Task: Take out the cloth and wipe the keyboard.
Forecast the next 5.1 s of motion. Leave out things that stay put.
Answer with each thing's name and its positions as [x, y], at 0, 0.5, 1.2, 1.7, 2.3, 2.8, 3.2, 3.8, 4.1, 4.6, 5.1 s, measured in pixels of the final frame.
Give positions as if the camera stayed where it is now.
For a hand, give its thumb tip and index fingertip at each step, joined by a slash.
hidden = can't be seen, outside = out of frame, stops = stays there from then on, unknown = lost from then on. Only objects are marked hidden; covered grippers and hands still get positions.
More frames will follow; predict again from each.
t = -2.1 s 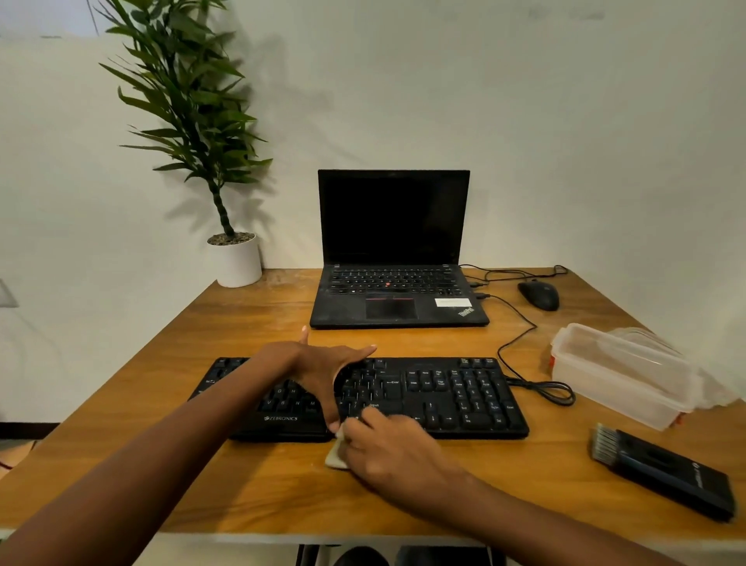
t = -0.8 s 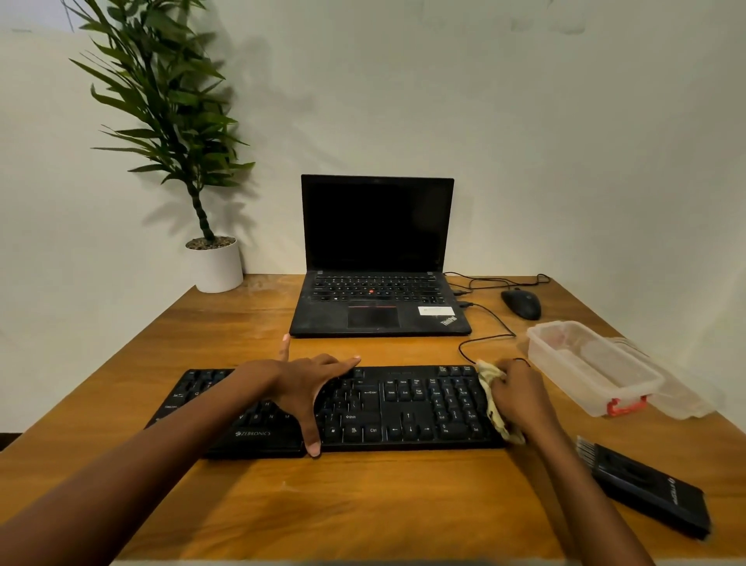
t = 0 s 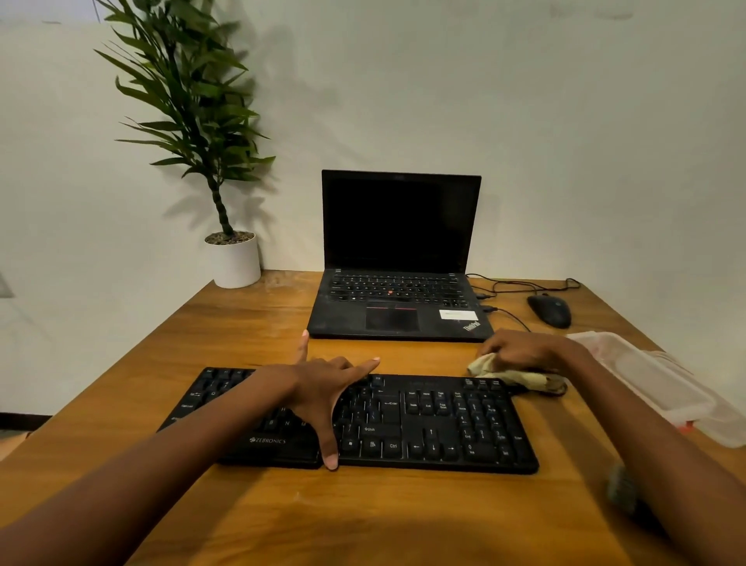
pale yellow cloth: [515, 375] [451, 372] [448, 373] [425, 373] [433, 374] [423, 379] [425, 377] [384, 373] [308, 370] [301, 370] [345, 372]
left hand: [342, 452]/[379, 348] [342, 451]/[370, 344] [342, 451]/[353, 337] [349, 452]/[351, 336] [251, 473]/[231, 365] [227, 469]/[187, 375] [229, 468]/[188, 376] [225, 465]/[169, 373] [226, 462]/[167, 371] [229, 464]/[171, 370] [227, 464]/[172, 367]
right hand: [494, 366]/[478, 373] [435, 356]/[421, 367] [430, 362]/[410, 365] [406, 366]/[391, 365] [411, 367]/[397, 366] [403, 373]/[393, 375] [402, 372]/[394, 371] [362, 371]/[349, 371] [285, 369]/[276, 367] [280, 367]/[276, 365] [323, 368]/[310, 370]

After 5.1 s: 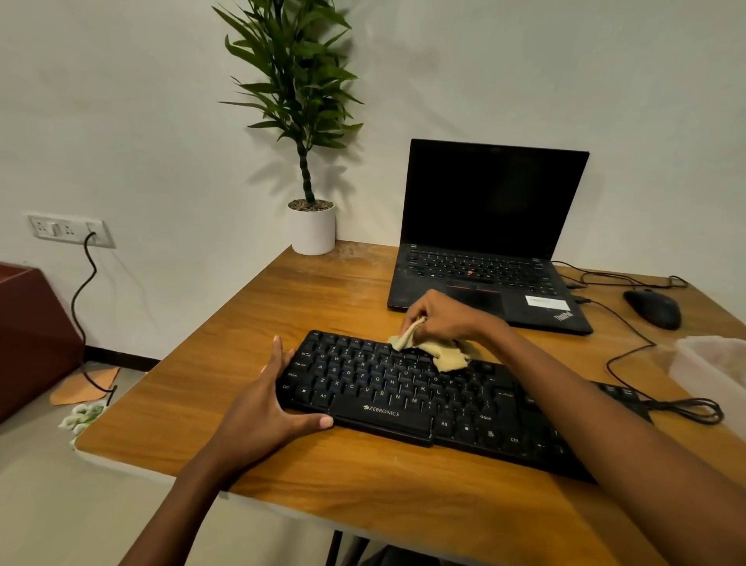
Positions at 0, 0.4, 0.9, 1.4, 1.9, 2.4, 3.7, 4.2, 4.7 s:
pale yellow cloth: [435, 349] [387, 343] [334, 332] [354, 330] [282, 321] [248, 346] [247, 408] [266, 384] [296, 350]
left hand: [337, 422]/[278, 323] [336, 420]/[270, 320] [335, 416]/[271, 323] [337, 420]/[274, 325] [229, 318]/[251, 306] [242, 315]/[232, 320] [278, 366]/[271, 375] [290, 348]/[283, 355] [306, 321]/[303, 329]
right hand: [412, 342]/[401, 342] [366, 335]/[359, 333] [318, 328]/[312, 322] [341, 331]/[329, 329] [276, 302]/[284, 290] [358, 422]/[351, 344] [357, 430]/[347, 340] stops

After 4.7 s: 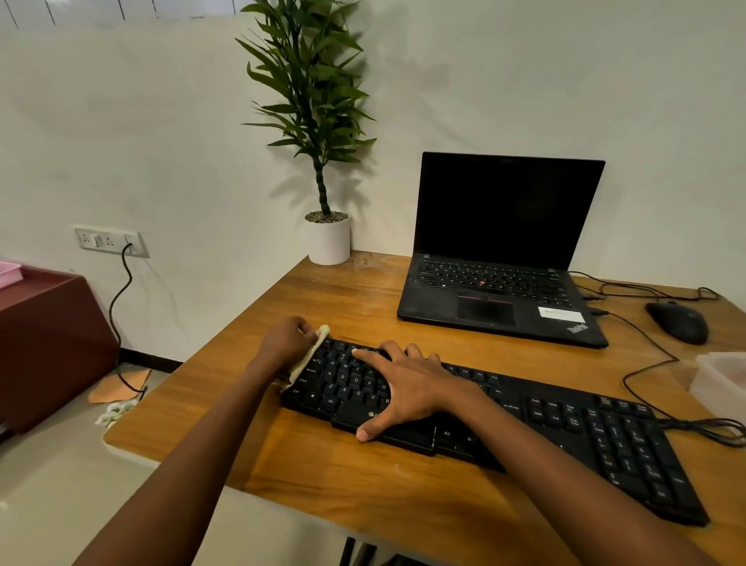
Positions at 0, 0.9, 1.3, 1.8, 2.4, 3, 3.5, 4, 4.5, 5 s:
pale yellow cloth: [307, 356] [254, 437] [322, 426] [330, 432] [296, 413] [301, 409] [305, 406] [362, 434] [379, 440] [322, 421]
left hand: [317, 329]/[313, 336] [275, 391]/[273, 400] [299, 372]/[301, 361] [329, 334]/[337, 333] [331, 341]/[337, 333] [334, 340]/[337, 337] [338, 343]/[337, 337] [343, 342]/[341, 341] stops
right hand: [361, 435]/[353, 345] [359, 435]/[353, 344] [290, 388]/[294, 353] [333, 450]/[330, 440] [310, 429]/[309, 422] [315, 443]/[311, 427] [314, 442]/[315, 423] [362, 472]/[365, 445] [383, 485]/[377, 459] [331, 452]/[332, 437]

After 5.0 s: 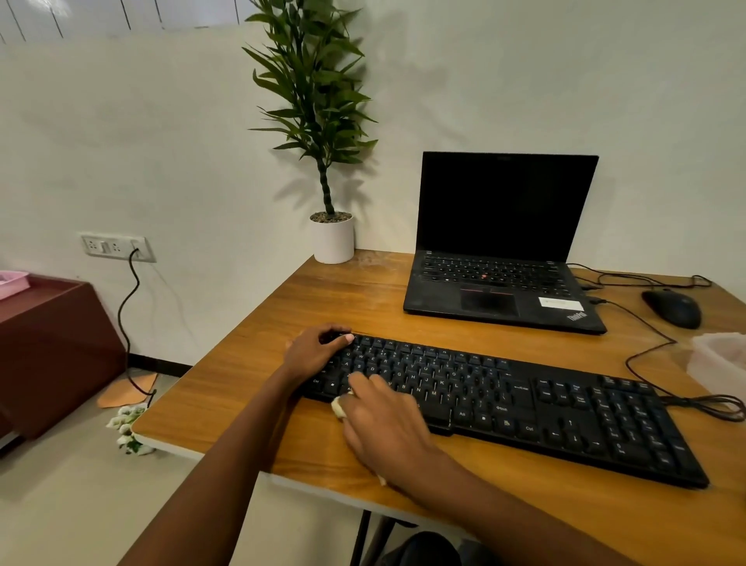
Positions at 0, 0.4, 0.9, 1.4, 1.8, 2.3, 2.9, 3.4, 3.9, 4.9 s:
pale yellow cloth: [339, 406] [447, 442] [470, 447] [474, 438] [557, 457] [486, 436] [680, 486] [624, 368] [585, 351] [520, 362]
left hand: [356, 331]/[356, 332] [354, 334]/[353, 328] [430, 427]/[470, 339] [446, 426]/[491, 342] [449, 425]/[492, 338] [449, 425]/[492, 339] [449, 426]/[491, 342] [451, 423]/[481, 331] stops
right hand: [349, 435]/[350, 420] [436, 466]/[426, 429] [463, 455]/[458, 436] [470, 466]/[467, 446] [553, 501]/[546, 465] [489, 472]/[484, 452] [667, 524]/[664, 481] [622, 376]/[620, 363] [594, 351]/[579, 336] [530, 358]/[512, 355]

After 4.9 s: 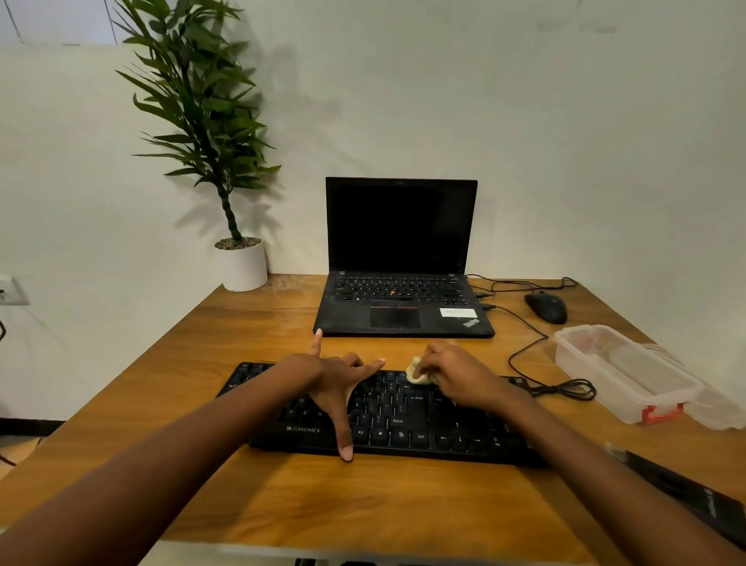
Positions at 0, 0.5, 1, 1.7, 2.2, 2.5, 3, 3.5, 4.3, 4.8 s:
pale yellow cloth: [417, 372] [453, 367] [464, 405] [489, 382] [480, 383] [477, 397] [519, 368] [471, 412] [437, 418] [523, 502]
left hand: [355, 444]/[385, 348] [354, 444]/[381, 348] [437, 459]/[458, 354] [437, 452]/[455, 346] [438, 454]/[453, 348] [437, 455]/[452, 349] [432, 453]/[443, 343] [415, 449]/[418, 337] [414, 449]/[420, 346] [413, 448]/[420, 347]
right hand: [425, 367]/[411, 366] [464, 365]/[445, 359] [465, 396]/[453, 389] [485, 381]/[470, 364] [477, 384]/[464, 385] [474, 393]/[461, 396] [494, 345]/[479, 356] [426, 378]/[417, 383] [430, 400]/[416, 396] [481, 475]/[462, 462]

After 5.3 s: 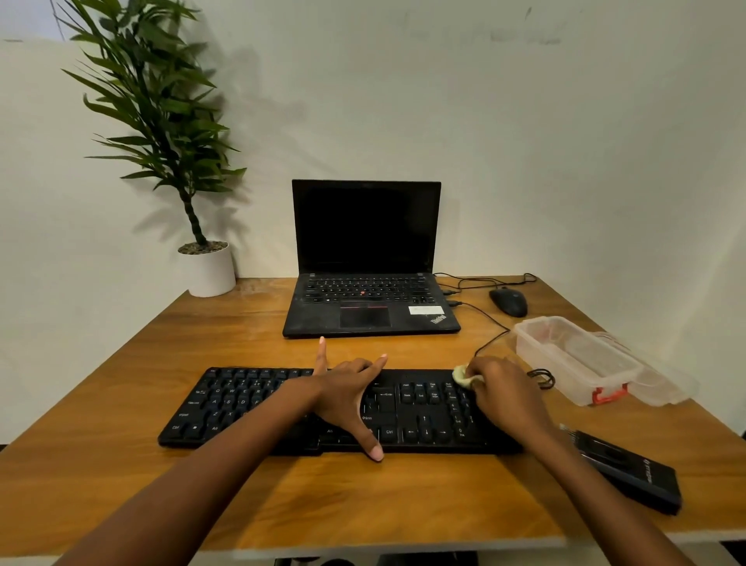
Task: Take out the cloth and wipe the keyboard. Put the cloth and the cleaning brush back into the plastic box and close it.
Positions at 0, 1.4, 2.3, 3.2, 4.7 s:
pale yellow cloth: [465, 376] [569, 478] [569, 478] [561, 446] [586, 352]
black keyboard: [345, 410] [352, 409] [365, 355] [380, 358] [380, 358]
left hand: [382, 444]/[385, 346] [339, 439]/[320, 383] [352, 377]/[337, 342] [523, 392]/[525, 384] [586, 330]/[575, 314]
right hand: [474, 374]/[463, 361] [429, 445]/[430, 392] [440, 371]/[433, 345] [553, 411]/[563, 399] [605, 310]/[586, 286]

